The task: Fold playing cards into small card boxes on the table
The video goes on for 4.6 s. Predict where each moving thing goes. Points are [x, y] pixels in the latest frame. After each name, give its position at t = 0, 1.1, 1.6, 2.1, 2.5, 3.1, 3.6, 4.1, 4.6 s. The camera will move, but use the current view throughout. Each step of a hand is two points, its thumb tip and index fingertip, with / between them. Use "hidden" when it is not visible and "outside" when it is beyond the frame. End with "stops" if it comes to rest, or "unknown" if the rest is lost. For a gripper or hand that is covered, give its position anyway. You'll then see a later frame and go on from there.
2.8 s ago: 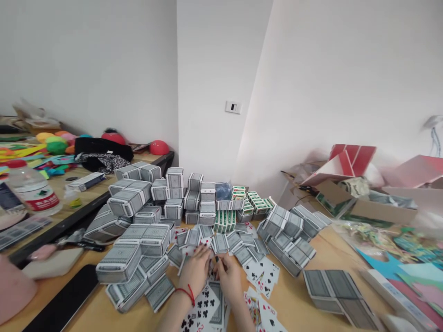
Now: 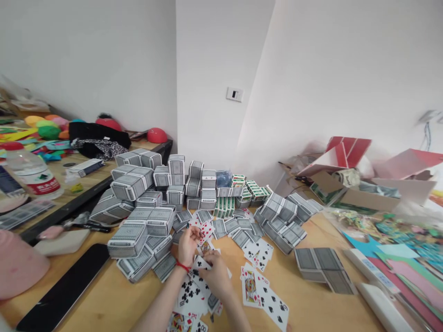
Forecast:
folded grey-backed card sleeve: [199, 236] [215, 237] [222, 243] [222, 251] [219, 248] [215, 247] [216, 250] [217, 250] [220, 250]
left hand: [191, 228]/[197, 233] [208, 241]/[211, 235] [218, 255]/[223, 250] [223, 269]/[226, 241] [221, 260]/[220, 238] [212, 236]/[217, 234] [214, 239]/[220, 235] [216, 242]/[221, 236] [221, 261]/[224, 241]
right hand: [202, 269]/[200, 270] [226, 245]/[233, 232] [229, 242]/[226, 238] [226, 245]/[221, 244] [231, 241]/[224, 242] [229, 241]/[221, 244] [226, 241]/[220, 245] [227, 241]/[222, 246] [230, 241]/[225, 244]

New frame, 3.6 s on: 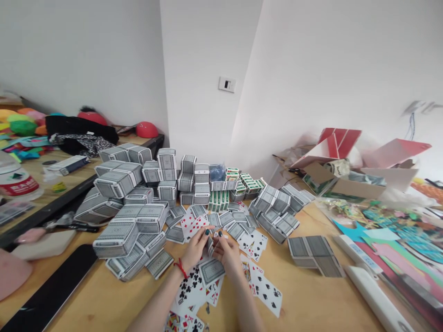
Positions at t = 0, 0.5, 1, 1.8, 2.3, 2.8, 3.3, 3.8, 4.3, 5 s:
folded grey-backed card sleeve: [210, 244] [211, 244] [215, 243] [219, 241] stops
left hand: [209, 233]/[214, 229] [210, 236]/[216, 230] [216, 254]/[219, 235] [218, 248]/[223, 237] [219, 250]/[219, 231] [218, 250]/[217, 230] [219, 251]/[214, 230] [219, 252]/[215, 231] [218, 251]/[217, 230] [218, 253]/[220, 233]
right hand: [221, 235]/[214, 239] [221, 234]/[216, 240] [224, 235]/[220, 237] [222, 241]/[228, 226] [220, 246]/[225, 225] [222, 245]/[226, 223] stops

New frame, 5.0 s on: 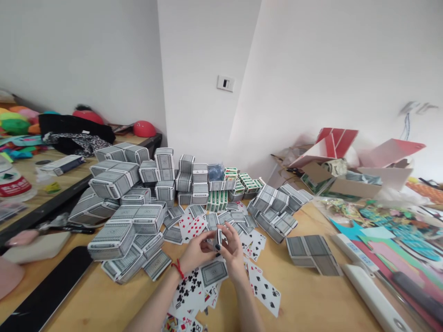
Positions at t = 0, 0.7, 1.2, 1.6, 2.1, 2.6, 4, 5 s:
folded grey-backed card sleeve: [218, 239] [213, 239] [215, 239] [215, 241] [212, 241] [211, 240] [199, 231] [202, 228]
black-suit number playing card: hidden hidden hidden hidden hidden [221, 258] [217, 247] [219, 249]
left hand: [216, 253]/[218, 233] [212, 250]/[214, 230] [210, 252]/[214, 231] [208, 252]/[215, 231] [208, 249]/[214, 230] [202, 233]/[207, 228] [197, 226]/[197, 235] [198, 228]/[197, 237]
right hand: [221, 246]/[227, 224] [219, 238]/[215, 242] [222, 236]/[221, 250] [221, 237]/[219, 250] [220, 240]/[219, 251] [217, 239]/[217, 250] [223, 238]/[222, 236] [222, 241]/[223, 245]

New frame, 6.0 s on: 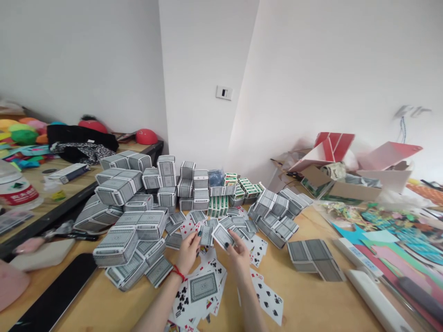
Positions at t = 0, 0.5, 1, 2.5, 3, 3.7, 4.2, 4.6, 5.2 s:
folded grey-backed card sleeve: [206, 236] [205, 235] [207, 236] [210, 244] stops
black-suit number playing card: [224, 237] [223, 239] [227, 239] [217, 247] [218, 247] [219, 249] [221, 247] [221, 248] [216, 248]
left hand: [202, 235]/[202, 241] [200, 235]/[202, 237] [201, 236]/[203, 239] [203, 238]/[202, 249] [205, 241]/[200, 253] [207, 245]/[202, 256] [206, 244]/[201, 255] [207, 245]/[203, 257] [207, 245]/[205, 251]
right hand: [228, 243]/[229, 233] [227, 244]/[229, 232] [230, 242]/[232, 232] [221, 247]/[221, 243] [223, 245]/[223, 247] [224, 244]/[226, 252] [227, 245]/[228, 249] [226, 245]/[226, 250] [220, 244]/[218, 249]

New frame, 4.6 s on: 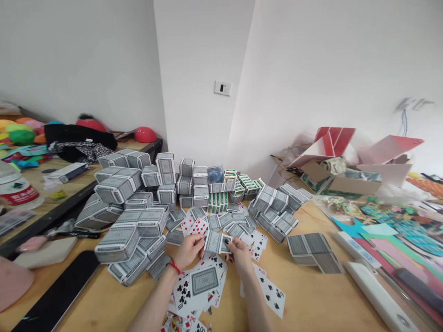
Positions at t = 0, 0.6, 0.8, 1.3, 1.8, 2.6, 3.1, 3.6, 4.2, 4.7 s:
folded grey-backed card sleeve: [213, 242] [211, 242] [211, 242] [210, 239] [204, 233] [203, 231] [201, 228] [205, 231] [209, 235] [209, 236]
black-suit number playing card: [221, 243] [217, 244] [217, 244] [216, 241] [212, 233] [211, 231] [210, 228] [216, 238] stops
folded grey-backed card piece: hidden [224, 220] [224, 220] [224, 220] [227, 222] [229, 234] [227, 237] [226, 239] stops
left hand: [208, 241]/[203, 252] [208, 241]/[206, 246] [207, 240]/[206, 245] [209, 239]/[207, 243] [203, 231]/[205, 231] [206, 232]/[205, 234] [204, 232]/[202, 235] unknown
right hand: [226, 241]/[226, 245] [220, 240]/[219, 245] [218, 242]/[217, 244] [211, 247]/[213, 246] [227, 226]/[231, 221] [232, 235]/[234, 229] [230, 238]/[230, 229] [230, 238]/[230, 228] [224, 240]/[226, 233] [223, 241]/[227, 232]

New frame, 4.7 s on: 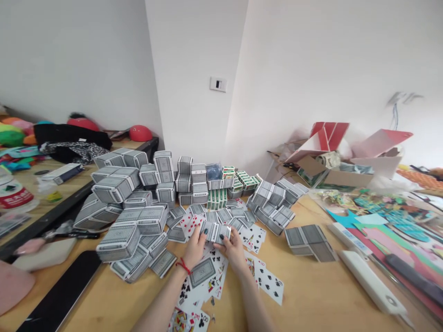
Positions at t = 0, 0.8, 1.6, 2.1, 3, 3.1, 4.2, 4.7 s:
black-suit number playing card: [215, 232] [215, 233] [214, 234] [215, 236] [215, 237] [215, 238] [212, 235] [206, 242]
folded grey-backed card piece: [224, 234] [223, 235] [222, 237] [222, 241] [221, 243] [220, 243] [217, 241] [210, 248]
left hand: [207, 232]/[209, 230] [205, 233]/[207, 229] [206, 234]/[207, 232] [207, 234]/[209, 234] [207, 235]/[208, 238] [207, 235]/[207, 239] [210, 234]/[208, 242] [197, 223]/[203, 223]
right hand: [223, 235]/[227, 227] [221, 237]/[226, 223] [218, 245]/[224, 226] [219, 247]/[221, 227] [216, 249]/[220, 231] [216, 250]/[219, 232] [212, 248]/[219, 229] [205, 254]/[207, 234]

